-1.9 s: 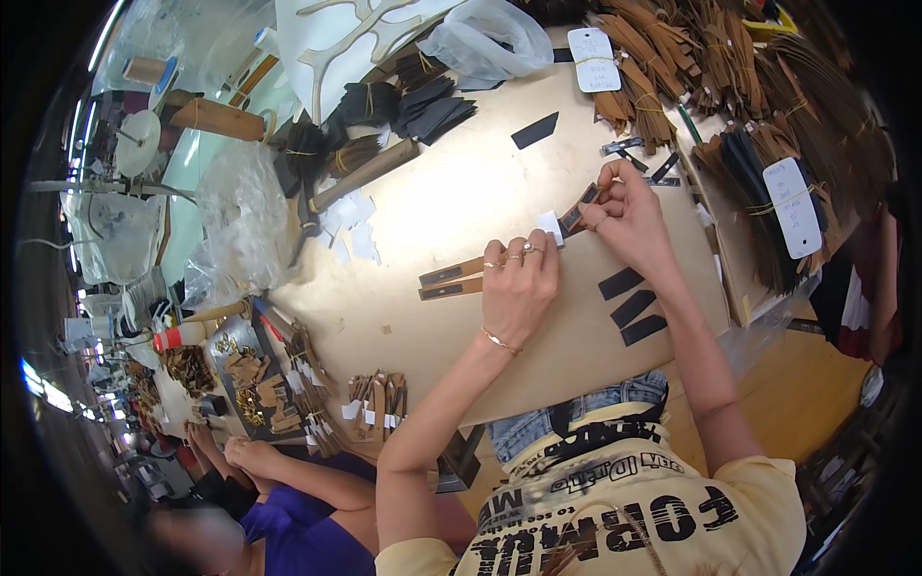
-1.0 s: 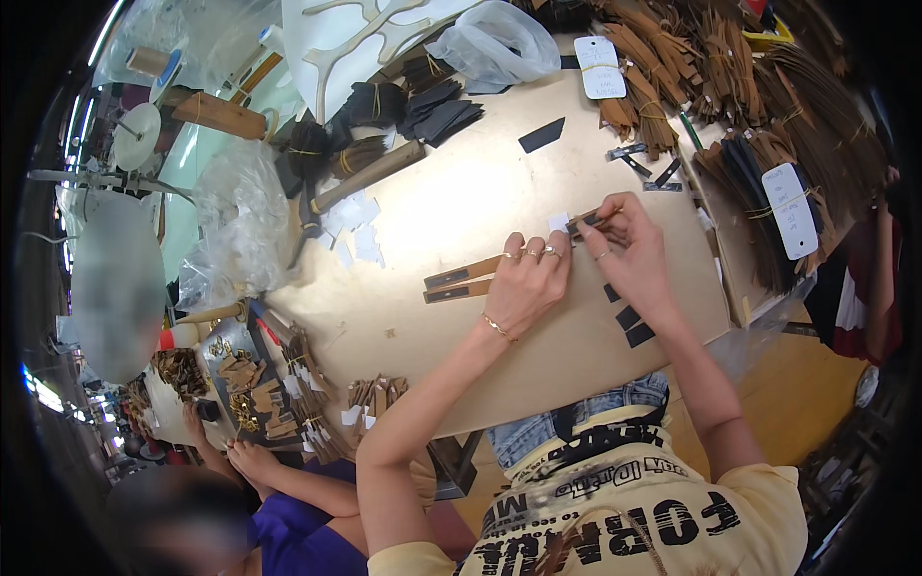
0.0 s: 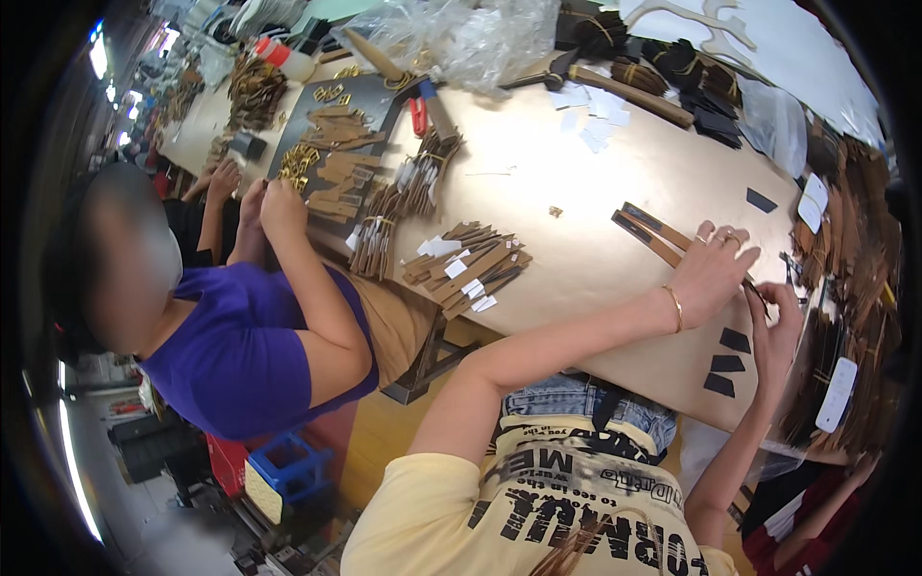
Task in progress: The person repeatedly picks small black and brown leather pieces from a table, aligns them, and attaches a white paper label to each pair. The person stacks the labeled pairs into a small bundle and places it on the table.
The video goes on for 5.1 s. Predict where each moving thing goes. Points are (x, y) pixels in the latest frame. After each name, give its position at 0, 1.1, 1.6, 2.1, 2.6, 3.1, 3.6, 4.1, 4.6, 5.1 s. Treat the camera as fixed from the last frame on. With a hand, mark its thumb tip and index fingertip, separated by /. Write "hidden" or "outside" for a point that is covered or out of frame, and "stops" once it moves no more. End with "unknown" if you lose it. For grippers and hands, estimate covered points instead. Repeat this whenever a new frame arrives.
brown leather strip: (653, 242) (653, 242) (659, 248) (664, 251) (690, 303) (719, 330) (723, 307) stops
black leather piece: (735, 340) (735, 340) (735, 340) (735, 340) (726, 307) (736, 294) stops
left hand: (733, 283)/(740, 263) (564, 143)/(561, 131) (623, 256)/(638, 240) (628, 248)/(639, 245) (666, 313)/(669, 310) (695, 331)/(698, 320) (694, 304)/(691, 294) (692, 302)/(689, 294) (692, 302)/(689, 294) (687, 311)/(704, 300)

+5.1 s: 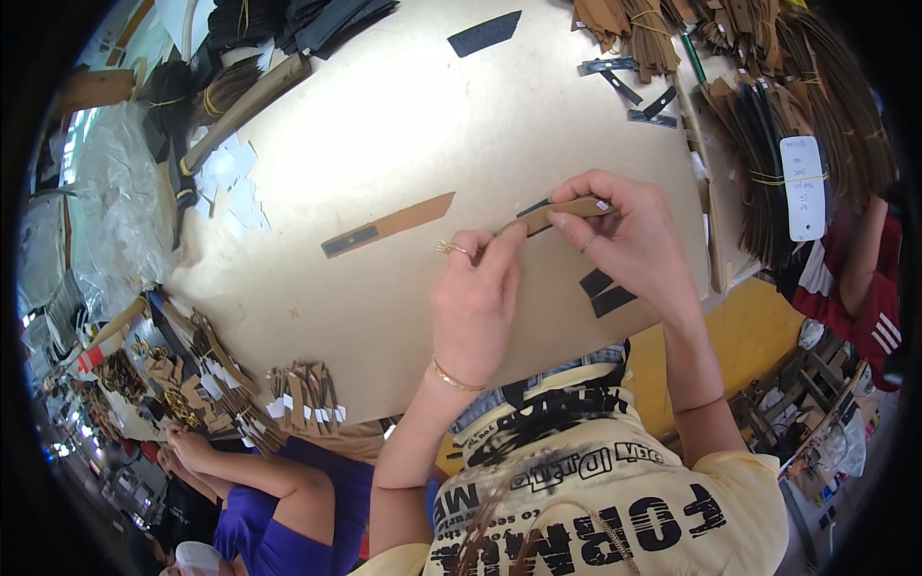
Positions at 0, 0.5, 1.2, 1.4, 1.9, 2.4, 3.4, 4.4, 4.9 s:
brown leather strip: (539, 219) (541, 217) (541, 215) (541, 214) (542, 211) (524, 206) (554, 193) (545, 190) (542, 185)
white paper label: hidden hidden hidden hidden hidden hidden hidden (363, 233) (521, 203)
left hand: (505, 252)/(515, 226) (508, 262)/(523, 227) (508, 259)/(523, 225) (507, 259)/(522, 225) (508, 258)/(523, 224) (511, 242)/(505, 203) (526, 227)/(514, 222) (364, 253)/(358, 243) (530, 239)/(511, 213)
right hand: (560, 218)/(559, 201) (586, 212)/(591, 178) (590, 195)/(616, 162) (591, 194)/(617, 163) (595, 200)/(594, 181) (537, 246)/(526, 210) (563, 204)/(564, 175) (553, 202)/(552, 178) (552, 204)/(550, 180)

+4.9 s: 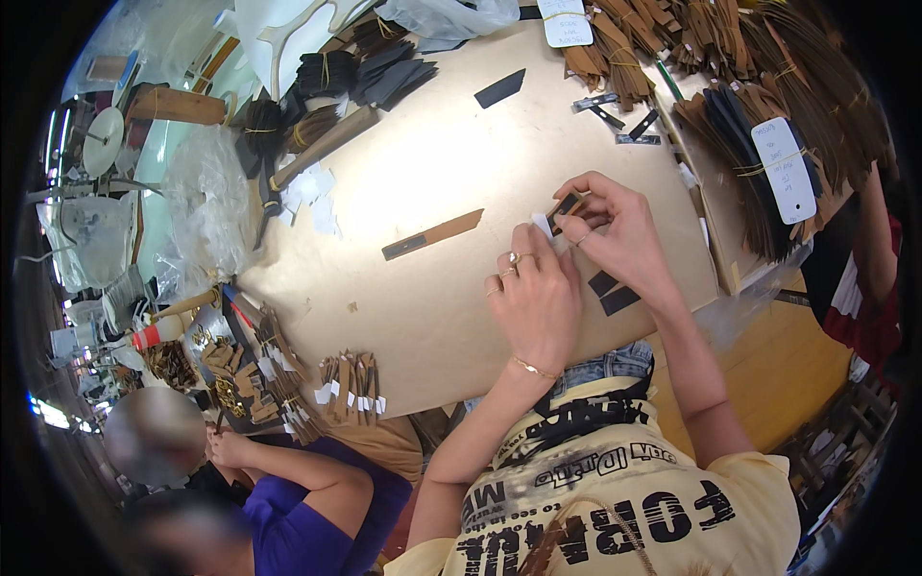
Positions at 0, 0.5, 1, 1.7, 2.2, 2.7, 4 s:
brown leather strip: (563, 212) (562, 213) (559, 215) (548, 221) (556, 214) (396, 345) hidden
brown leather strip: (434, 235) (434, 235) (434, 235) (434, 235) (434, 235) (434, 235) (473, 309)
white paper label: (542, 223) (543, 227) (536, 222) (539, 214) (555, 206) (387, 358) hidden
left hand: (551, 254)/(534, 231) (534, 242)/(528, 222) (548, 245)/(537, 227) (510, 273)/(526, 224) (540, 240)/(540, 206) (395, 364)/(386, 346) (460, 329)/(465, 312)
right hand: (562, 219)/(561, 201) (563, 218)/(561, 200) (567, 219)/(563, 200) (558, 271)/(546, 243) (584, 212)/(580, 194) (520, 266)/(517, 239) (624, 267)/(636, 249)

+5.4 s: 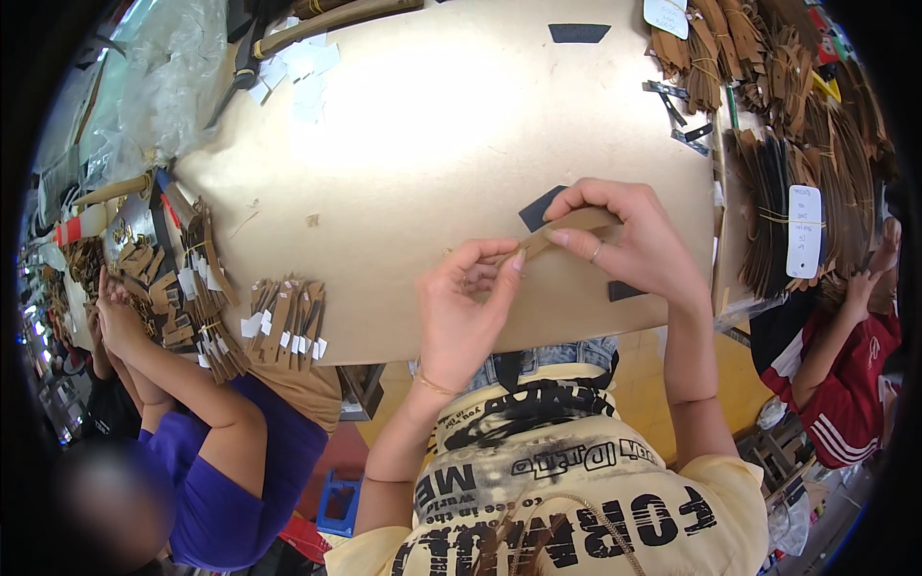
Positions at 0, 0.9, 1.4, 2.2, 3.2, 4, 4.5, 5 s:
brown leather strip: (547, 236) (533, 219) (532, 218) (543, 214) (549, 208) (535, 213) (556, 206) (558, 202)
left hand: (521, 262)/(512, 247) (505, 259)/(514, 240) (503, 256)/(516, 233) (509, 277)/(528, 225) (501, 281)/(521, 225) (498, 246)/(497, 211) (352, 140)/(329, 124) (324, 94)/(315, 93)
right hand: (559, 241)/(563, 220) (560, 217)/(564, 176) (560, 217)/(570, 177) (560, 221)/(581, 184) (588, 197)/(609, 177) (525, 264)/(525, 224) (554, 200)/(563, 190) (555, 196)/(564, 187)

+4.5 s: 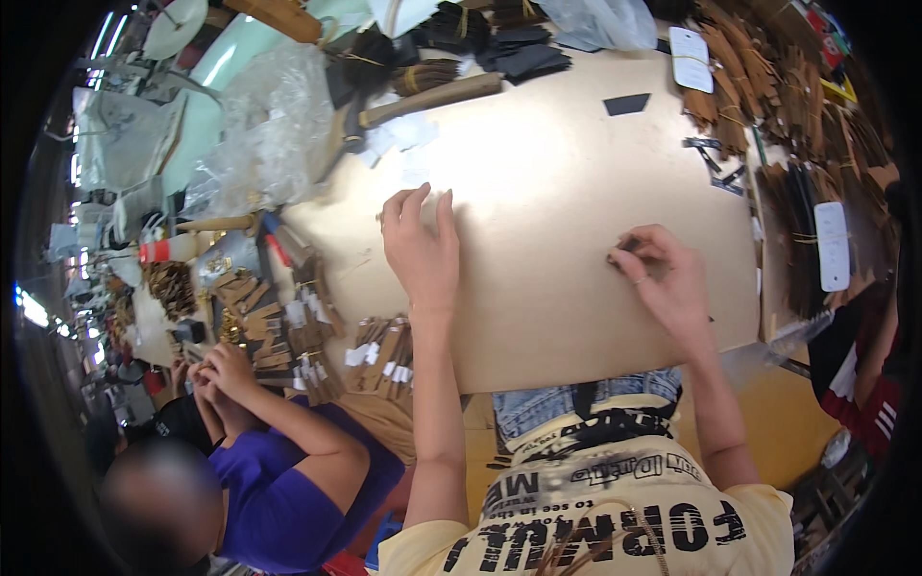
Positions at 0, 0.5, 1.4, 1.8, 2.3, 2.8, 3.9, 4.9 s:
white paper label: hidden hidden (594, 265) (589, 254) (543, 195) (543, 195) (596, 265) (595, 258)
left hand: (453, 203)/(432, 188) (422, 162)/(413, 160) (597, 287)/(605, 276) (586, 280)/(596, 261) (562, 249)/(579, 227) (575, 277)/(590, 265) (591, 295)/(595, 277) (580, 292)/(590, 268)
right hand: (619, 250)/(626, 241) (620, 246)/(627, 238) (612, 253)/(621, 245) (610, 256)/(617, 248) (611, 258)/(619, 248) (617, 250)/(621, 244) (617, 248)/(624, 238) (661, 268)/(650, 245)

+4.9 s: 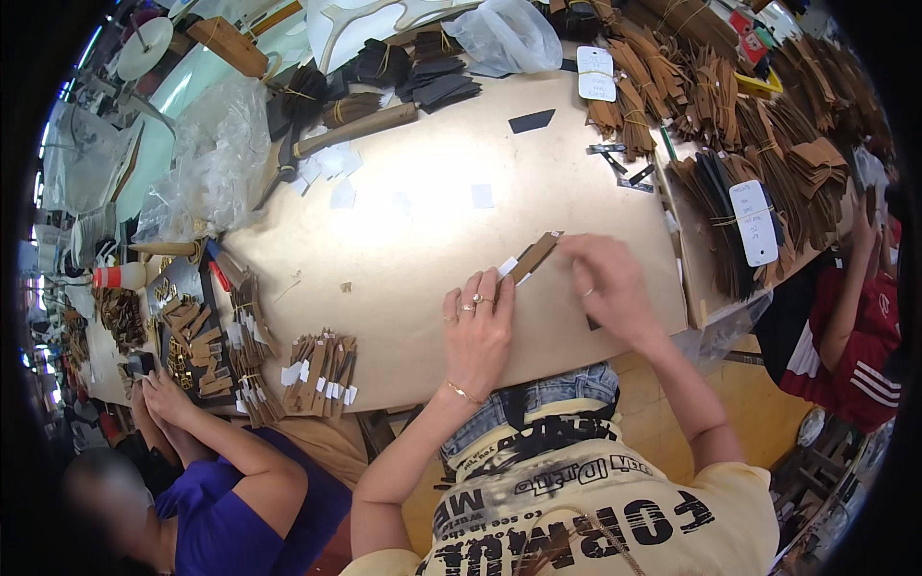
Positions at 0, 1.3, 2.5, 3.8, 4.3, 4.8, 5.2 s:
black leather piece: (527, 252) (540, 279) (533, 266) hidden hidden hidden hidden
left hand: (499, 303)/(506, 279) (548, 324)/(539, 286) (543, 318)/(537, 279) (290, 384)/(280, 367) (304, 372)/(293, 362) (320, 378)/(308, 367) (337, 383)/(311, 365)
right hand: (576, 271)/(562, 249) (558, 264)/(567, 261) (566, 281)/(563, 272) (339, 374)/(339, 361) (346, 367)/(327, 346) (357, 370)/(335, 352) (348, 368)/(317, 345)

